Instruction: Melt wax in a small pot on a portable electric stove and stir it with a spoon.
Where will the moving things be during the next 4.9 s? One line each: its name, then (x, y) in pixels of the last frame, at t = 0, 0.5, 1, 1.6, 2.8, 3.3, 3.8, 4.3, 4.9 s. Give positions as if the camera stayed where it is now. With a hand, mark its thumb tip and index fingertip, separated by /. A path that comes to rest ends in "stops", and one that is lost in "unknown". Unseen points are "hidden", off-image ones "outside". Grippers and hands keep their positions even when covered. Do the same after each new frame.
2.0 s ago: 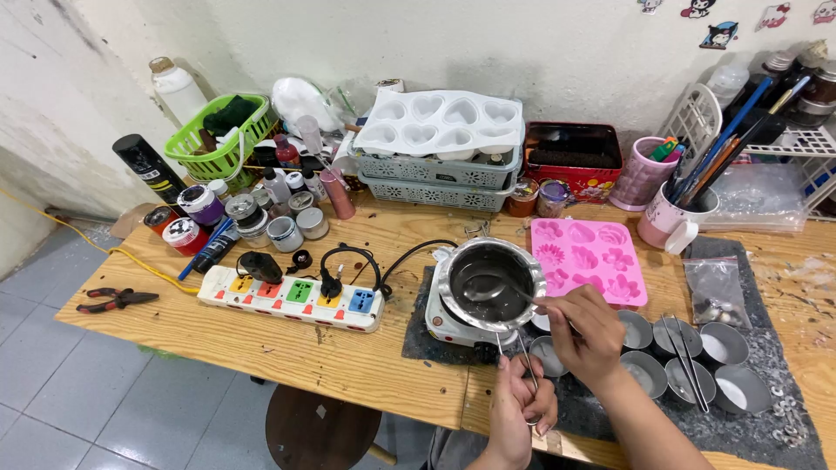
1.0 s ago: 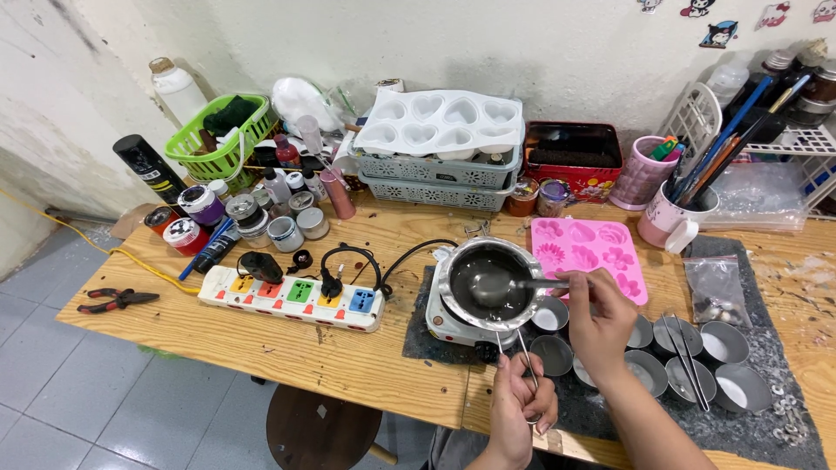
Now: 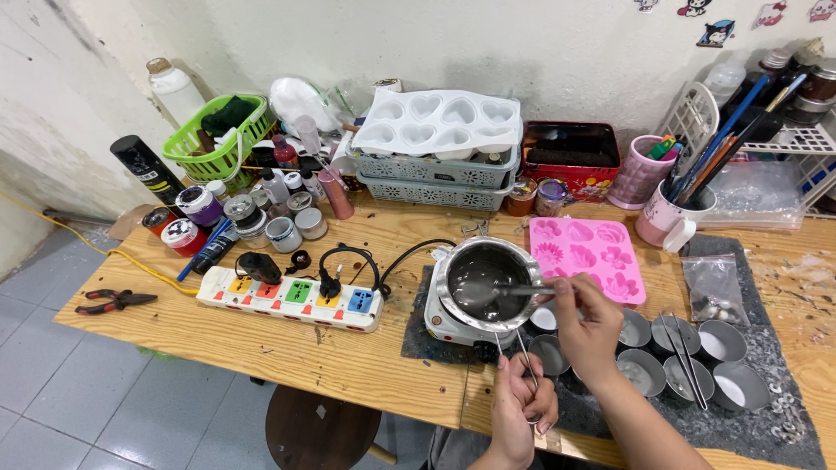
right hand: (558, 285)/(545, 281) (541, 295)/(534, 292) (553, 288)/(541, 283) (557, 282)/(548, 279) (544, 283)/(534, 282) (551, 273)/(541, 275) stops

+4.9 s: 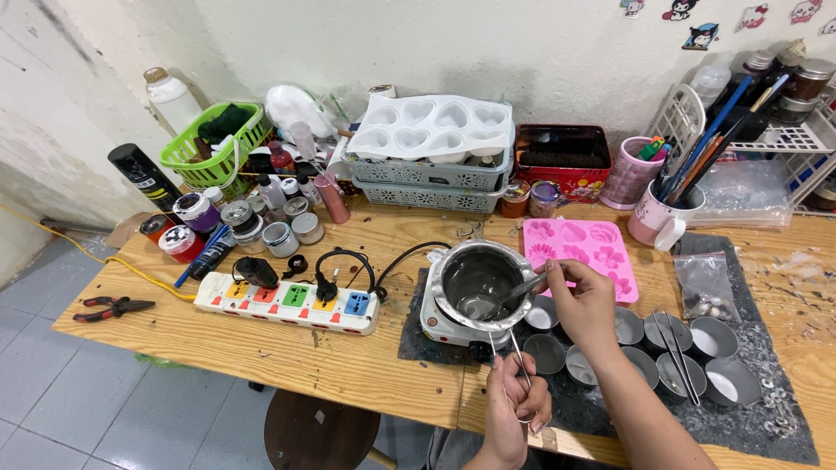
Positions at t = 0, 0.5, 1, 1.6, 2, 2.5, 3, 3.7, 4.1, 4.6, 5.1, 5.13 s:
metal spoon: (515, 292) (507, 289) (509, 283) (509, 282) (510, 282) (525, 277) (524, 276) (518, 268) (513, 264) (512, 258) (512, 265) (510, 266)
left hand: (492, 356)/(532, 373) (492, 356)/(533, 371) (492, 355)/(532, 372) (492, 353)/(532, 370) (487, 352)/(527, 367) (479, 350)/(510, 363) (447, 366)/(432, 337) (441, 367)/(428, 335) stops
right hand: (549, 266)/(540, 269) (546, 262)/(536, 267) (548, 261)/(539, 265) (547, 261)/(539, 263) (547, 258)/(540, 260) (557, 254)/(548, 257) (542, 239)/(537, 247) (538, 229)/(536, 236) (535, 236)/(530, 231) (532, 241)/(529, 239) (530, 240)/(520, 247) (531, 239)/(521, 246)

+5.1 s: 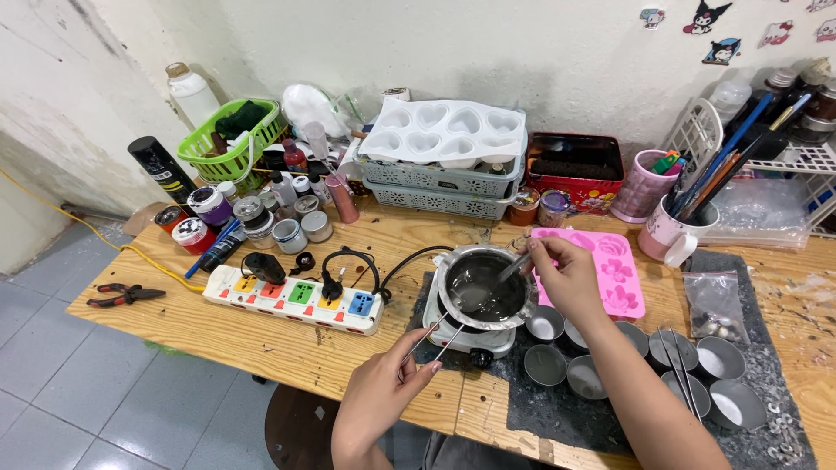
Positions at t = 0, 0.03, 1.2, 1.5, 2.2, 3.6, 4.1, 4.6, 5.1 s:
metal spoon: (512, 269) (511, 270) (512, 276) (509, 284) (506, 306) (503, 297) (507, 303) (507, 282) (652, 318)
left hand: (437, 367)/(424, 332) (437, 368)/(424, 332) (436, 368)/(423, 333) (436, 368)/(425, 334) (435, 367)/(424, 334) (437, 336)/(421, 318) (438, 337)/(422, 318) (440, 339)/(423, 320) (432, 340)/(419, 319)
right hand: (532, 245)/(521, 252) (533, 244)/(522, 251) (550, 244)/(541, 248) (544, 264)/(536, 264) (525, 314)/(527, 308) (528, 297)/(527, 294) (528, 305)/(526, 304) (552, 245)/(539, 252) (778, 321)/(754, 315)

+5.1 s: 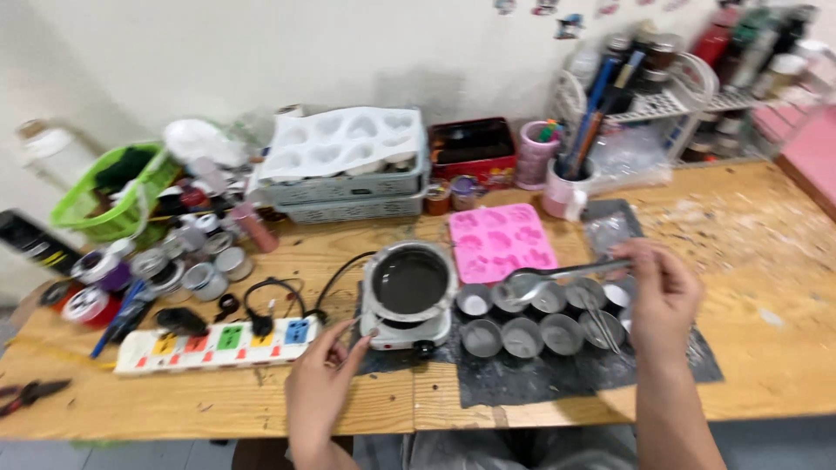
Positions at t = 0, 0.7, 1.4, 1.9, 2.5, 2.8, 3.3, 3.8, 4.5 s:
metal spoon: (559, 273) (724, 305) (594, 253) (447, 270) (451, 268) (451, 268) hidden hidden (434, 278)
small gray metal cup: (509, 298) (509, 298) (509, 298) (509, 298) (513, 295) (523, 282) (431, 267) (412, 286) (403, 281)
left hand: (368, 345)/(353, 328) (370, 343)/(353, 326) (376, 353)/(359, 333) (382, 360)/(362, 337) (384, 359)/(365, 337) (384, 362)/(364, 338) (386, 363)/(367, 339) (380, 368)/(366, 343) (378, 367)/(366, 350)
right hand: (641, 250)/(625, 250) (763, 322)/(749, 330) (673, 292)/(660, 282) (469, 260)/(462, 253) (526, 280)/(532, 274) (533, 274)/(535, 269) (436, 250)/(443, 243) (424, 268)/(437, 264) (435, 259)/(429, 256)

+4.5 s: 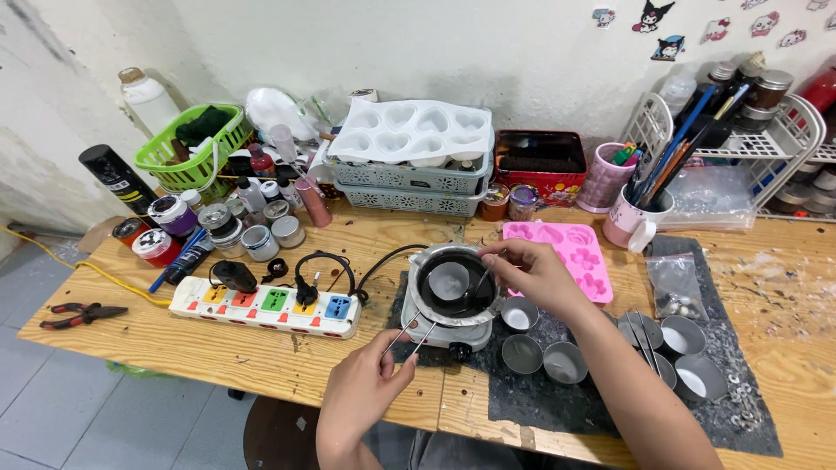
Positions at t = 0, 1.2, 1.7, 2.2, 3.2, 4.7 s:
metal spoon: (478, 282) (488, 272) (482, 245) (472, 272) stops
left hand: (415, 361)/(403, 341) (473, 370)/(495, 362) (490, 372)/(508, 364) (495, 376)/(513, 368) (475, 351)/(502, 355) (475, 349)/(504, 352)
right hand: (488, 264)/(481, 260) (533, 230)/(516, 246) (530, 237)/(515, 237) (500, 279)/(493, 269) (493, 290)/(493, 279) (500, 292)/(495, 281)

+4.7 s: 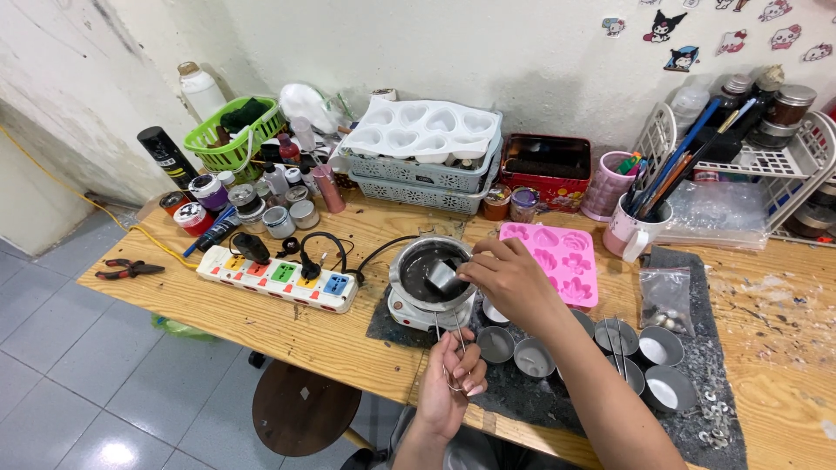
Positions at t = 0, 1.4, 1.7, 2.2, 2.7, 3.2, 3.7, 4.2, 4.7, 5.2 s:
metal spoon: (452, 266) (443, 276) (454, 273) (456, 264) (459, 263) (464, 258) (484, 227) (487, 225) (483, 224) (480, 227)
small gray metal cup: (441, 275) (433, 283) (443, 281) (444, 267) (447, 271) (437, 276) (430, 264) (429, 256) (426, 270) (426, 280)
left hand: (444, 333)/(471, 339) (446, 334)/(472, 341) (442, 330)/(467, 337) (435, 305)/(452, 311) (441, 319)/(457, 326) (440, 329)/(466, 339) (433, 296)/(453, 308) (433, 276)/(442, 288) (430, 312)/(447, 319) (423, 319)/(443, 332)
right hand: (470, 282)/(465, 272) (465, 289)/(453, 277) (477, 283)/(466, 272) (479, 274)/(469, 262) (481, 276)/(470, 263) (483, 264)/(481, 258) (505, 243)/(504, 233) stops

